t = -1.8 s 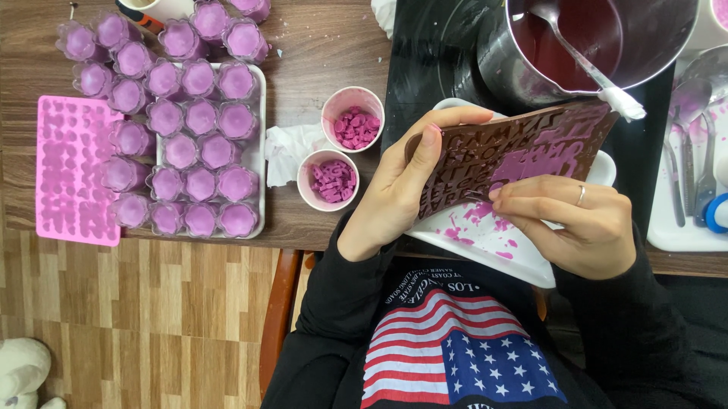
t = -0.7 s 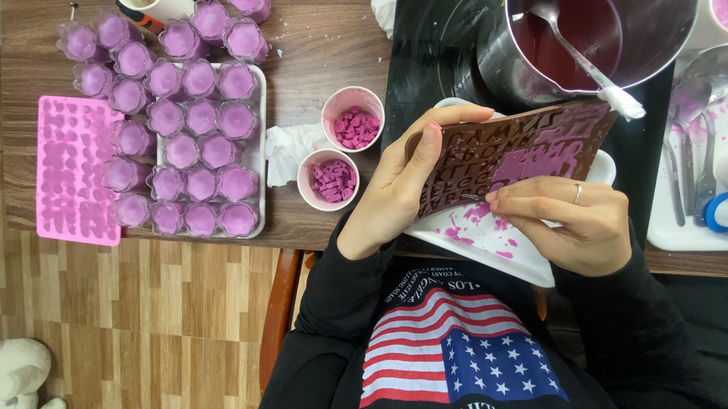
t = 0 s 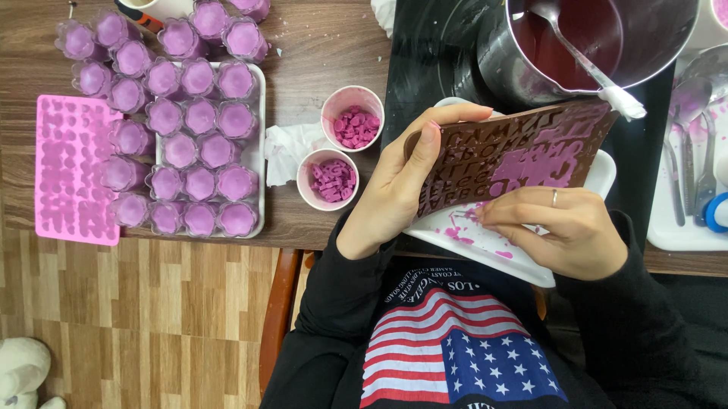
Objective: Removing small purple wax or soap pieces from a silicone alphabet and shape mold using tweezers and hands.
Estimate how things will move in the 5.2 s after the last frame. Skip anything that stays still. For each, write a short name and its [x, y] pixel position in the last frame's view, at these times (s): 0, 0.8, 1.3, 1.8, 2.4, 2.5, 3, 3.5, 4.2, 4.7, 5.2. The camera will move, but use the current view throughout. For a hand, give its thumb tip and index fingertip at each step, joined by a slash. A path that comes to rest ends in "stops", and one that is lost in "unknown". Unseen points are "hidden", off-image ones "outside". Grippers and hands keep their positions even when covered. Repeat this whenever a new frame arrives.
metal tweezers: [526, 228] [530, 238] [511, 233] [531, 221] [537, 226] [538, 227] [518, 211] [509, 208] [505, 213] [506, 217] [524, 206]
left hand: [433, 123]/[482, 125] [430, 126]/[481, 127] [429, 124]/[480, 125] [429, 124]/[480, 126] [432, 124]/[482, 122] [433, 122]/[483, 120] [428, 118]/[487, 125] [416, 117]/[492, 132] stops
right hand: [496, 227]/[487, 216] [498, 235]/[484, 222] [504, 231]/[488, 222] [494, 221]/[492, 205] [496, 224]/[494, 209] [493, 224]/[496, 209] [479, 216]/[475, 202] [474, 217]/[466, 202] [468, 221]/[462, 205] [472, 224]/[464, 207] [484, 208]/[480, 191]

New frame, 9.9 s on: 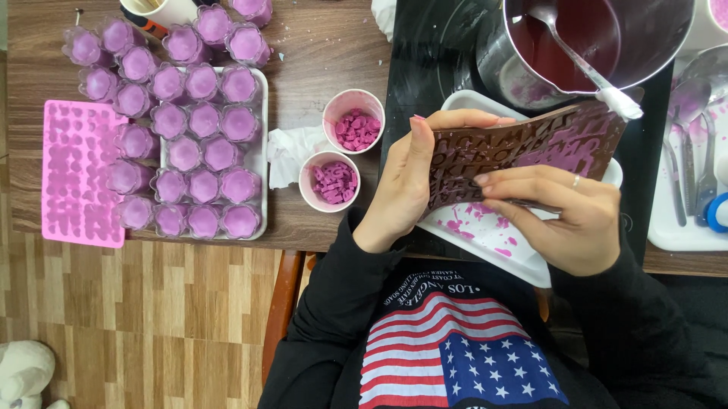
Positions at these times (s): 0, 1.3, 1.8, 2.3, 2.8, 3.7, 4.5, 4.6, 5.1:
brown silicone alphabet mold: [516, 155] [520, 155] [518, 155] [518, 154] [518, 155] [518, 156] [495, 166] [486, 164] [472, 171]
metal tweezers: [530, 204] [526, 208] [527, 206] [527, 206] [525, 213] [531, 207] [597, 201] [613, 194] [616, 167]
left hand: [414, 118]/[489, 127] [417, 117]/[492, 126] [416, 116]/[491, 127] [417, 116]/[489, 127] [417, 119]/[489, 128] [417, 118]/[490, 127] [400, 114]/[473, 121] [387, 109]/[461, 109] [389, 116]/[427, 104]
right hand: [492, 203]/[491, 187] [487, 211]/[485, 196] [493, 209]/[489, 197] [492, 211]/[489, 196] [495, 217]/[489, 202] [496, 211]/[494, 195] [577, 196]/[571, 186] [612, 184]/[595, 177] [574, 165]/[590, 129]

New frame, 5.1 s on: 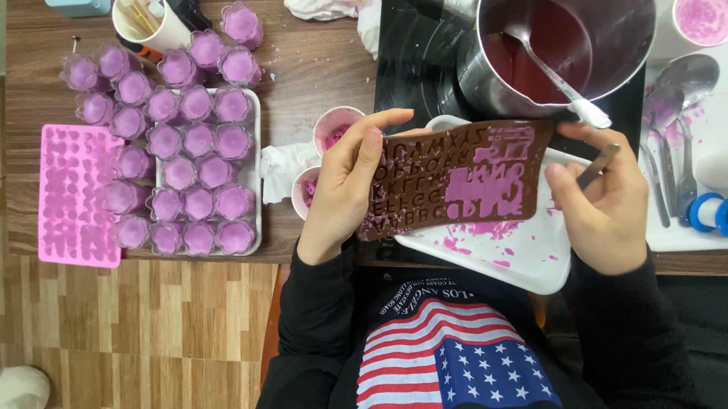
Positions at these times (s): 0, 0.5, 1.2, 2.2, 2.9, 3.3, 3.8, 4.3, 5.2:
brown silicone alphabet mold: [455, 180] [449, 186] [462, 197] [460, 207] [456, 202] stops
metal tweezers: [594, 170] [577, 166] hidden [570, 170] [566, 172] [571, 174] [568, 173] [562, 172] [561, 169]
left hand: [373, 130]/[410, 116] [380, 132]/[392, 112] [423, 173]/[398, 127] [498, 205]/[503, 176] [497, 210]/[496, 182] [495, 209]/[495, 181] [497, 212]/[495, 184] [500, 217]/[498, 187] [504, 220]/[503, 186]
right hand: [555, 170]/[568, 135] [539, 163]/[530, 153] [565, 166]/[554, 166] [518, 200]/[521, 167] [516, 207]/[515, 174] [519, 209]/[515, 191] [525, 208]/[516, 193] [525, 206]/[519, 189] [530, 202]/[519, 184]

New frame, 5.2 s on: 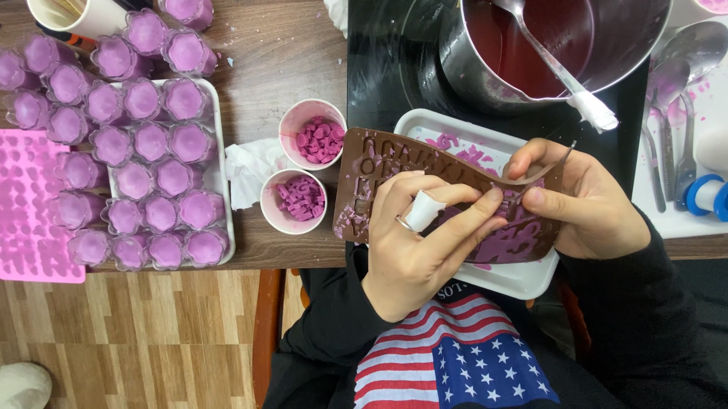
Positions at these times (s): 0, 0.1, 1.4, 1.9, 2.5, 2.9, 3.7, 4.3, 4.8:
metal tweezers: [565, 157] [567, 155] [580, 150] [580, 152] [578, 154] [576, 161] [579, 167] [580, 166] [583, 162]
left hand: [499, 224]/[498, 190] [498, 225]/[499, 193] [476, 229]/[500, 201] [485, 204]/[487, 175] [494, 207]/[496, 176] [493, 209]/[494, 178] [492, 211]/[493, 183] stops
right hand: [530, 195]/[518, 174] [530, 192]/[518, 171] [535, 179]/[522, 161] [534, 183]/[519, 167] [533, 191]/[522, 175] stops

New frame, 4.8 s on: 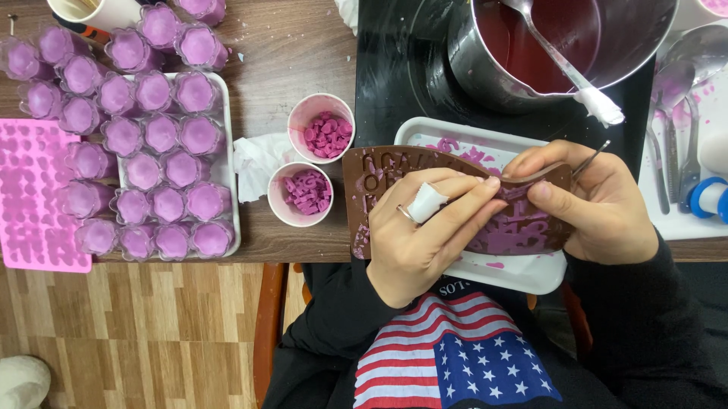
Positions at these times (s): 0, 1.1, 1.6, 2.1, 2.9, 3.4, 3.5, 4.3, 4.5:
metal tweezers: [587, 162] [587, 163] [647, 179] [662, 222] [564, 244] [557, 244] [553, 241] [566, 235] [570, 236]
left hand: [497, 208]/[493, 181] [496, 217]/[487, 184] [473, 207]/[476, 187] [476, 204]/[478, 191] [476, 193]/[471, 193] stops
right hand: [534, 191]/[522, 176] [538, 188]/[531, 177] [671, 157]/[614, 173] [721, 247]/[665, 203] [531, 230]/[554, 213] [521, 229]/[543, 215] [519, 229]/[540, 215] [529, 206]/[545, 200] [533, 212]/[548, 202]

